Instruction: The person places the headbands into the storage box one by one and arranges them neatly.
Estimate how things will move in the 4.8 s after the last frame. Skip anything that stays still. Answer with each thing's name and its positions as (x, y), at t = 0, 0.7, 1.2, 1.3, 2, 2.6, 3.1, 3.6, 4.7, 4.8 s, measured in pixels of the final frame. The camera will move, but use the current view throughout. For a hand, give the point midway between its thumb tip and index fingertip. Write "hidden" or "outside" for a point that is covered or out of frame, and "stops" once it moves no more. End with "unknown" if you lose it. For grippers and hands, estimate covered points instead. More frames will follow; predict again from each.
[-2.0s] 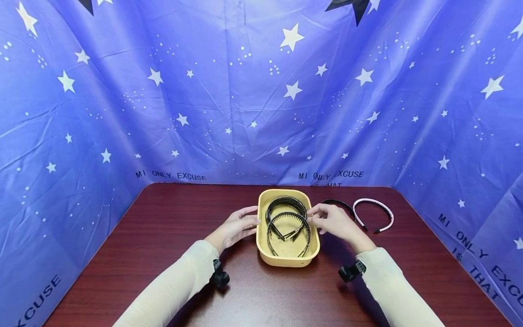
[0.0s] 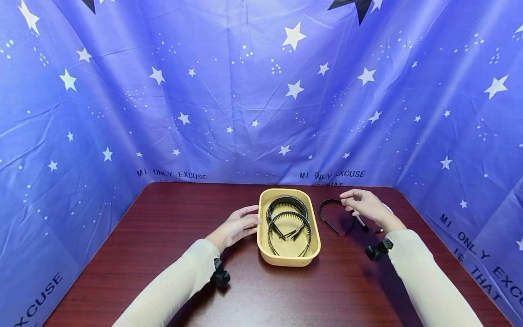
right hand: (346, 199) (357, 195) (357, 197) (357, 198) (354, 203) (352, 207) (354, 206) stops

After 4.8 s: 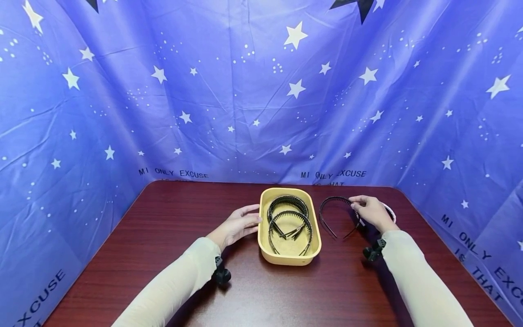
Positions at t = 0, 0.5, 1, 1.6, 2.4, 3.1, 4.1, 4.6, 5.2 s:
black toothed headband: (339, 215) (340, 212) (339, 209) (335, 204) (325, 205) (318, 208) (305, 217) (298, 222) (293, 228)
right hand: (356, 203) (356, 198) (357, 194) (352, 189) (345, 188) (337, 192) (324, 201) (318, 206) (312, 213)

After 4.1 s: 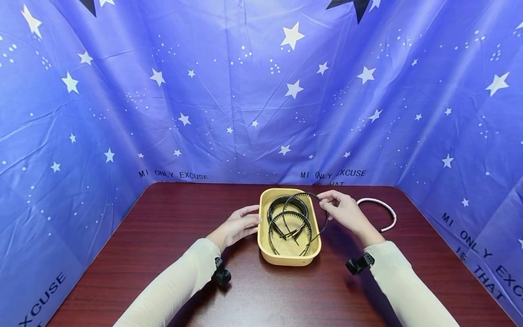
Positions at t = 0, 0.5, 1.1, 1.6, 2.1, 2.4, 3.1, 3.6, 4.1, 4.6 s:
black toothed headband: (305, 217) (298, 222) (293, 228) (291, 230) stops
right hand: (323, 201) (317, 206) (311, 213) (310, 216) (309, 216) (309, 217) (309, 217) (311, 214) (321, 210) (340, 201)

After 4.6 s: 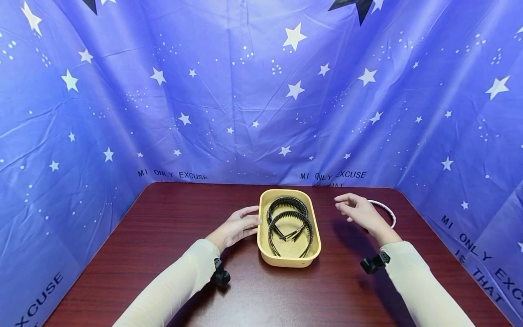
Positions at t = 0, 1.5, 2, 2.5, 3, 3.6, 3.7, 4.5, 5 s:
right hand: (340, 203) (396, 206) (401, 214) (401, 215) (400, 216) (402, 217) (401, 216) (396, 220) (392, 216)

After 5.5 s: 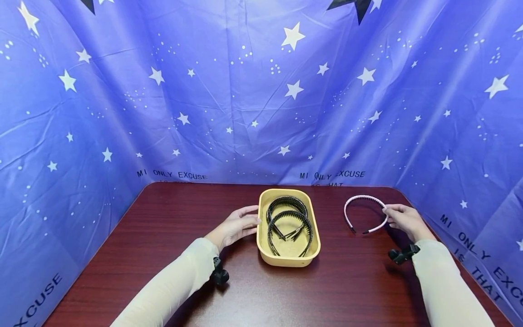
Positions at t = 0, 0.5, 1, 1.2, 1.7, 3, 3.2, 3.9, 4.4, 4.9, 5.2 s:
pale pink headband: (365, 214) (358, 211) (351, 209) (348, 208) (337, 206) (305, 216) (301, 221) (293, 229) stops
right hand: (389, 210) (379, 207) (373, 204) (371, 203) (361, 199) (328, 208) (323, 212) (316, 220) (313, 222) stops

